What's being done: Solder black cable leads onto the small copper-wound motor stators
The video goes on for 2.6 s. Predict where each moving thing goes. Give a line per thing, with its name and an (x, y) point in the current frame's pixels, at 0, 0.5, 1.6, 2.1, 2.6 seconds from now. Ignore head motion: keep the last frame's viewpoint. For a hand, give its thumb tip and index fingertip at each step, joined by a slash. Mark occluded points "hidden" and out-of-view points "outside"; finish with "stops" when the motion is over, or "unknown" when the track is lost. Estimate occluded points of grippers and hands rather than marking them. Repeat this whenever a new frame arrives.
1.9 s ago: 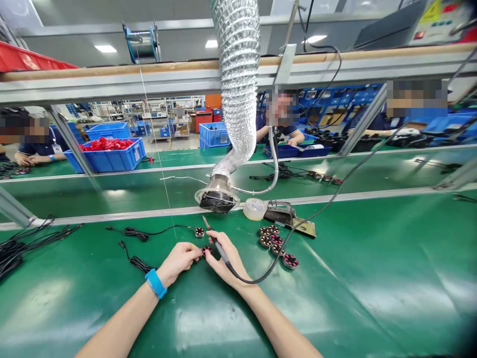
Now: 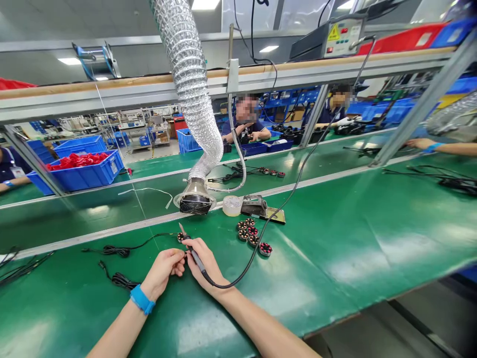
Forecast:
soldering iron: (197, 259) (203, 256) (209, 248) (211, 250) (208, 252)
copper-wound stator: (189, 254) (189, 252) (184, 245) (168, 204) (163, 216)
copper-wound stator: (182, 237) (182, 237) (180, 235) (165, 216) (162, 212)
coiled black cable lead: (121, 280) (123, 281) (137, 290) (141, 257) (138, 259)
coiled black cable lead: (116, 251) (116, 251) (117, 251) (112, 254) (133, 265)
left hand: (187, 252)/(183, 261) (176, 244)/(176, 247) (188, 252)/(188, 240) (174, 208)/(169, 203) (153, 216)/(151, 210)
right hand: (191, 255)/(182, 244) (196, 246)/(189, 237) (202, 238)/(195, 229) (202, 241)/(198, 233) (200, 242)/(195, 236)

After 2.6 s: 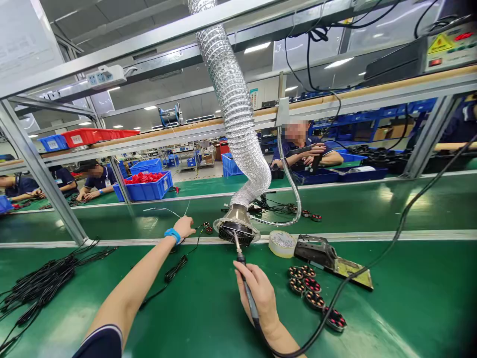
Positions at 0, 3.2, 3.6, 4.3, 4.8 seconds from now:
soldering iron: (247, 285) hidden (228, 289) (233, 302) (232, 309)
coiled black cable lead: (176, 268) (113, 232) stops
coiled black cable lead: (171, 273) (124, 225) stops
large bundle of black cables: (45, 278) (66, 286) (68, 310) (63, 309) (66, 303)
left hand: (194, 231)/(193, 225) (62, 271)/(54, 275) (69, 286)/(59, 291) (119, 299)/(120, 292) (139, 305)/(140, 307)

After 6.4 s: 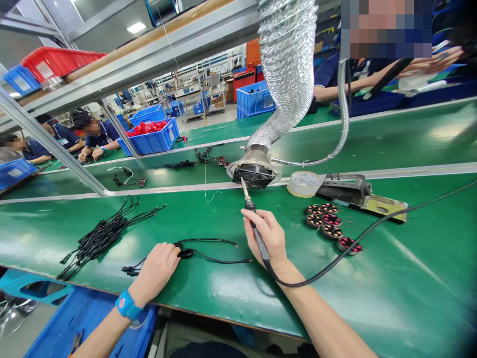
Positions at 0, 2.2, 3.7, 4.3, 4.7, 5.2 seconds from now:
soldering iron: (256, 229) (365, 235) (250, 223) (248, 222) (247, 220) (252, 217)
coiled black cable lead: (175, 256) hidden (165, 243) stops
coiled black cable lead: (179, 249) hidden (168, 235) stops
left hand: (178, 258)/(181, 256) (223, 227)/(224, 224) (230, 217)/(235, 217) (229, 216)/(229, 218) (229, 215)/(228, 217) (225, 207)/(230, 210)
right hand: (247, 219)/(241, 210) (344, 212)/(349, 198) (239, 227)/(233, 207) (237, 223)/(230, 208) (235, 225)/(230, 206) (235, 222)/(235, 204)

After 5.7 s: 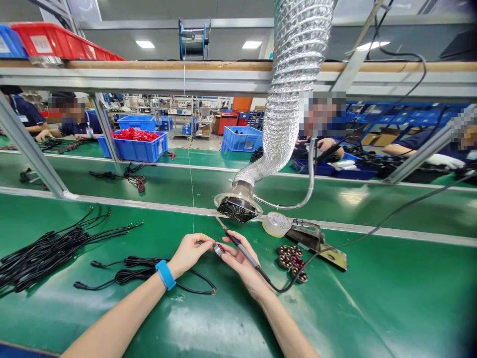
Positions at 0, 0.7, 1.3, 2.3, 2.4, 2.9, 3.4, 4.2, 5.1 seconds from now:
soldering iron: (242, 249) (241, 248) (241, 248) (231, 262) (232, 262) (234, 259) (232, 258) (228, 258) (227, 258)
left hand: (215, 243)/(216, 244) (219, 247)/(218, 247) (217, 246)/(219, 246) (217, 247)/(215, 249) (216, 245)/(214, 249) (222, 254)/(215, 256) (217, 251)/(213, 256) (213, 246)/(210, 252) (218, 252)/(210, 258)
right hand: (224, 255)/(229, 232) (228, 257)/(230, 232) (226, 257)/(231, 231) (221, 261)/(218, 239) (221, 261)/(219, 238) (222, 257)/(224, 235) (219, 258)/(220, 237) (218, 260)/(217, 239) (218, 260)/(216, 239)

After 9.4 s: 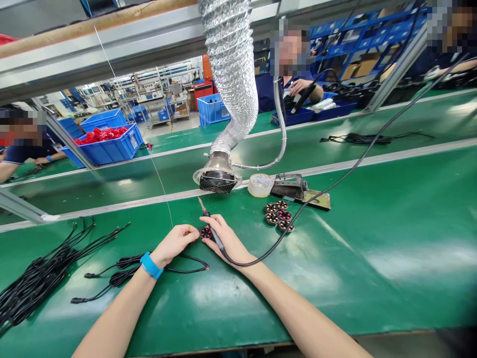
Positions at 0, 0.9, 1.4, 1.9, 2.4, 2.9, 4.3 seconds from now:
soldering iron: (215, 234) (218, 234) (221, 231) (223, 227) (214, 236) (222, 232) (218, 235)
right hand: (206, 238)/(199, 219) (208, 239)/(202, 219) (207, 232)/(204, 216) (205, 231)/(208, 213) (200, 239)/(197, 222) (208, 230)/(205, 216) (205, 233)/(201, 223)

